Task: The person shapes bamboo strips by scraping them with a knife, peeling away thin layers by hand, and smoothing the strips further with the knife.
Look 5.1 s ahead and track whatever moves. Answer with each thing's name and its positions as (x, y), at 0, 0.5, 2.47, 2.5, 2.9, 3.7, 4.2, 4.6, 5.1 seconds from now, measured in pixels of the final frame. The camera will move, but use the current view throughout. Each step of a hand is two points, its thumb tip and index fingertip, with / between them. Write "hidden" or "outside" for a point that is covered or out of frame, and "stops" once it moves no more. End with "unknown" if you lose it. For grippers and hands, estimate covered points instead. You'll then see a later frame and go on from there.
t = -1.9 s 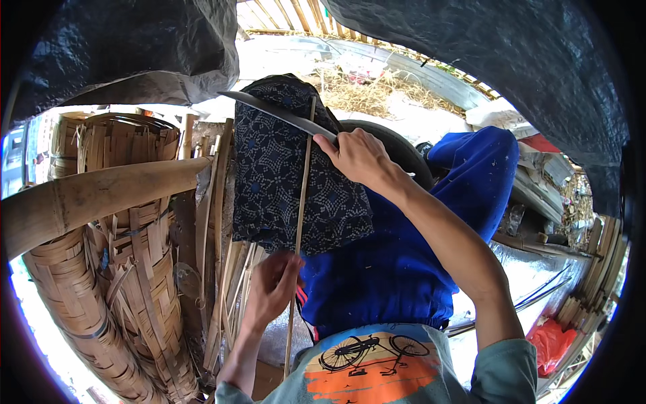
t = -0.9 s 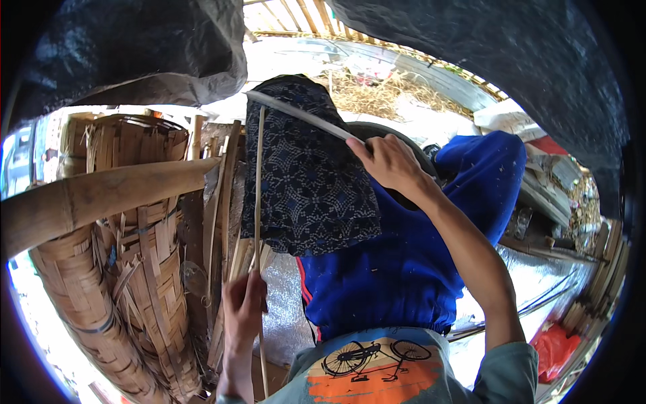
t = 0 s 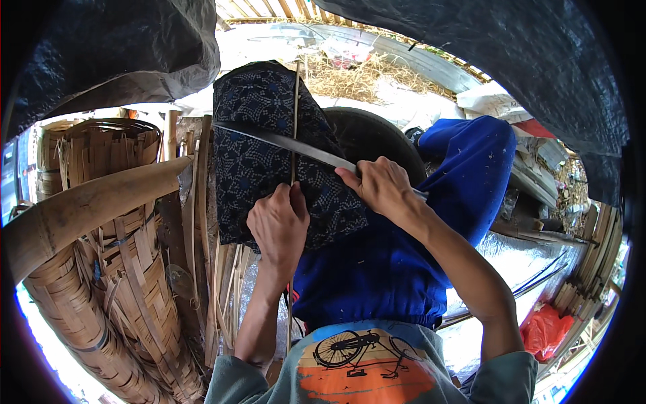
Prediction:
long steel knife: (315, 154) (305, 149) (303, 134) (303, 140) (310, 146) (297, 139) (299, 121) (291, 102) (301, 141)
thin bamboo strip: (293, 202) (285, 204) (283, 212) (284, 211) (290, 205) (287, 223) (298, 238) (277, 236) (284, 219)
left hand: (294, 185)/(289, 203) (285, 185)/(281, 207) (288, 195)/(283, 222) (286, 190)/(282, 217) (291, 191)/(287, 215) (286, 217)/(282, 244) (300, 254)/(293, 277) (276, 250)/(274, 281) (281, 210)/(287, 243)
right hand: (340, 174)/(366, 178) (323, 164)/(355, 168) (340, 162)/(352, 154) (340, 169)/(358, 165) (339, 178)/(375, 189) (325, 166)/(355, 170) (325, 152)/(356, 161) (329, 137)/(338, 128) (335, 171)/(364, 175)

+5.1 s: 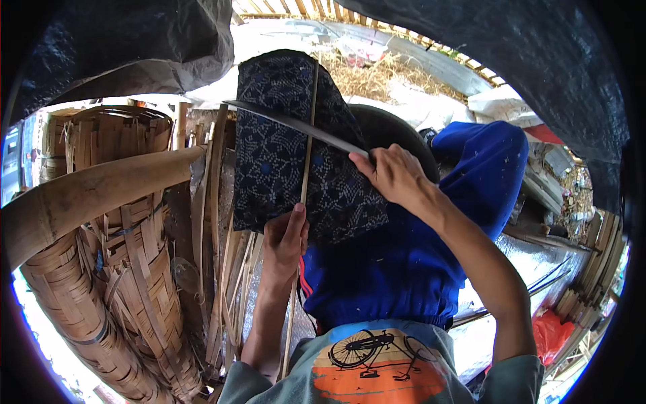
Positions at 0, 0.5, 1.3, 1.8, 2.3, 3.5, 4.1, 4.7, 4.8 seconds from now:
long steel knife: (319, 134) (308, 93) (325, 137) (319, 75) (362, 98) (327, 69) (336, 156) (328, 110) (329, 108)
thin bamboo strip: (301, 212) (301, 242) (304, 207) (306, 227) (286, 191) (308, 219) (304, 204) (306, 213) (304, 213)
left hand: (298, 202)/(303, 237) (295, 269)/(301, 301) (306, 217)/(298, 229) (307, 259)/(298, 270) (286, 207)/(292, 235) (296, 243)/(302, 274) (296, 194)/(303, 225) (296, 220)/(302, 249) (298, 215)/(315, 239)
right hand: (352, 165)/(381, 171) (338, 111)/(360, 118) (350, 157)/(384, 165) (350, 99)/(329, 81) (401, 154)/(393, 130) (362, 95)/(360, 79) (383, 179)/(403, 185) (368, 145)/(368, 130) (376, 149)/(362, 130)

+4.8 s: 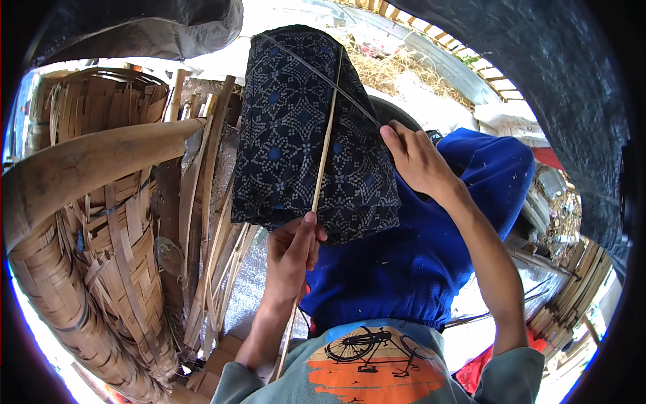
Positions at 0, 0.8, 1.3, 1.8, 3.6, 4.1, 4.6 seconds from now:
long steel knife: (348, 98) (348, 147) (342, 146) (354, 111) (358, 112) (355, 96) (350, 93)
thin bamboo strip: (314, 210) (323, 197) (320, 198) (319, 202) (314, 219) (314, 217) (310, 226)
left hand: (307, 212)/(322, 238) (325, 196)/(328, 211) (324, 202)/(324, 215) (322, 219)/(324, 230) (312, 253)/(309, 262) (314, 252)/(312, 262) (306, 259)/(305, 271)
right hand: (391, 149)/(382, 127) (383, 176)/(407, 180) (380, 178)/(395, 164) (389, 142)/(388, 123) (392, 144)/(394, 128) (389, 126)/(379, 104) (382, 121)/(380, 102)

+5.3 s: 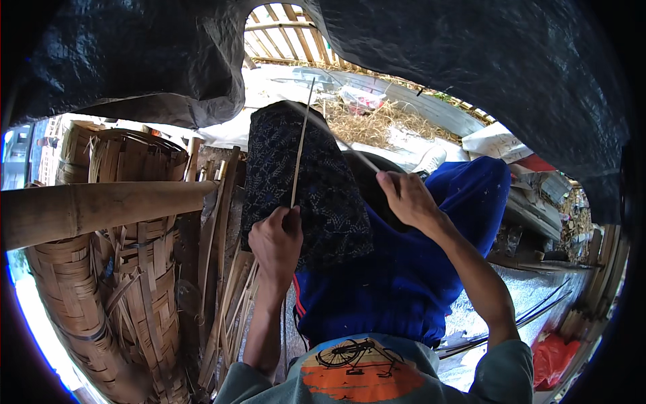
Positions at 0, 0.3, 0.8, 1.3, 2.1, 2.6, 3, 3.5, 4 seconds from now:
long steel knife: (353, 151) (332, 194) (348, 131) (378, 142) (331, 205) (325, 194) (322, 204) (322, 199) (322, 126)
thin bamboo strip: (290, 222) (298, 216) (307, 233) (295, 211) (301, 224) (297, 234) (297, 244) (299, 242) (286, 258)
left hand: (294, 208)/(289, 216) (299, 211)/(295, 219) (307, 234)/(304, 241) (298, 209)/(296, 208) (304, 208)/(304, 205) (275, 239)/(276, 242) (295, 245)/(303, 259) (294, 246)/(304, 266) (277, 303)/(281, 321)
right hand: (378, 176)/(384, 187) (358, 212)/(383, 212) (371, 154)/(367, 142) (397, 158)/(398, 179) (377, 226)/(366, 203) (374, 215)/(362, 194) (374, 223)/(361, 202) (368, 222)/(359, 200) (347, 141)/(355, 145)

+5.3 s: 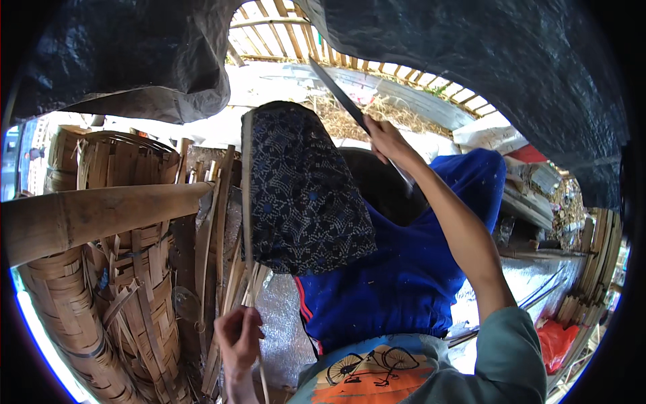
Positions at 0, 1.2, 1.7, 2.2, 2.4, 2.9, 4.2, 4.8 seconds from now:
long steel knife: (358, 116) (270, 306) (269, 316) (267, 308) stops
thin bamboo strip: (249, 258) (214, 266) (242, 246) (260, 221) (310, 203) (371, 206) (440, 226) (463, 196)
left hand: (251, 307)/(262, 320) (214, 270)/(215, 282) (243, 255)/(241, 268) (262, 219)/(260, 242) (311, 207)/(303, 226) (368, 216)/(355, 229) (411, 214)/(410, 219) (409, 210)/(407, 205)
right hand: (366, 116)/(372, 142) (280, 308)/(280, 300) (268, 300)/(267, 297) (371, 237)/(341, 187) (422, 189)/(389, 181) (443, 158)/(428, 146) (495, 177)/(485, 174) (515, 176)/(504, 175)

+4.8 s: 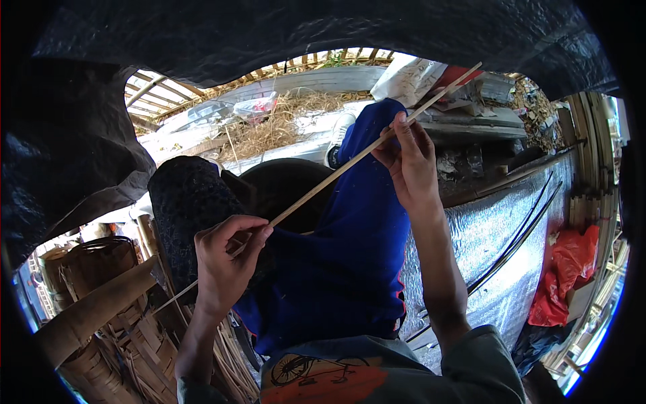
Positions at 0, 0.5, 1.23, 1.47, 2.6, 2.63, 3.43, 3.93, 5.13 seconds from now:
thin bamboo strip: (323, 185) (351, 179) (486, 217) hidden hidden hidden hidden hidden hidden
left hand: (262, 229)/(262, 225) (312, 214)/(309, 205) (375, 172)/(367, 157) (282, 166)/(282, 159) (239, 285)/(237, 276) (235, 290)/(233, 282) (212, 334)/(202, 328) (211, 312)/(203, 307) (168, 301)/(172, 295)
right hand: (398, 121)/(385, 126) (403, 136)/(389, 137) (554, 139)/(551, 132) (616, 179)/(616, 175) (495, 255)/(498, 245) (497, 250)/(500, 241) (242, 304)/(237, 303) (220, 314)/(216, 311) (158, 289)/(163, 285)

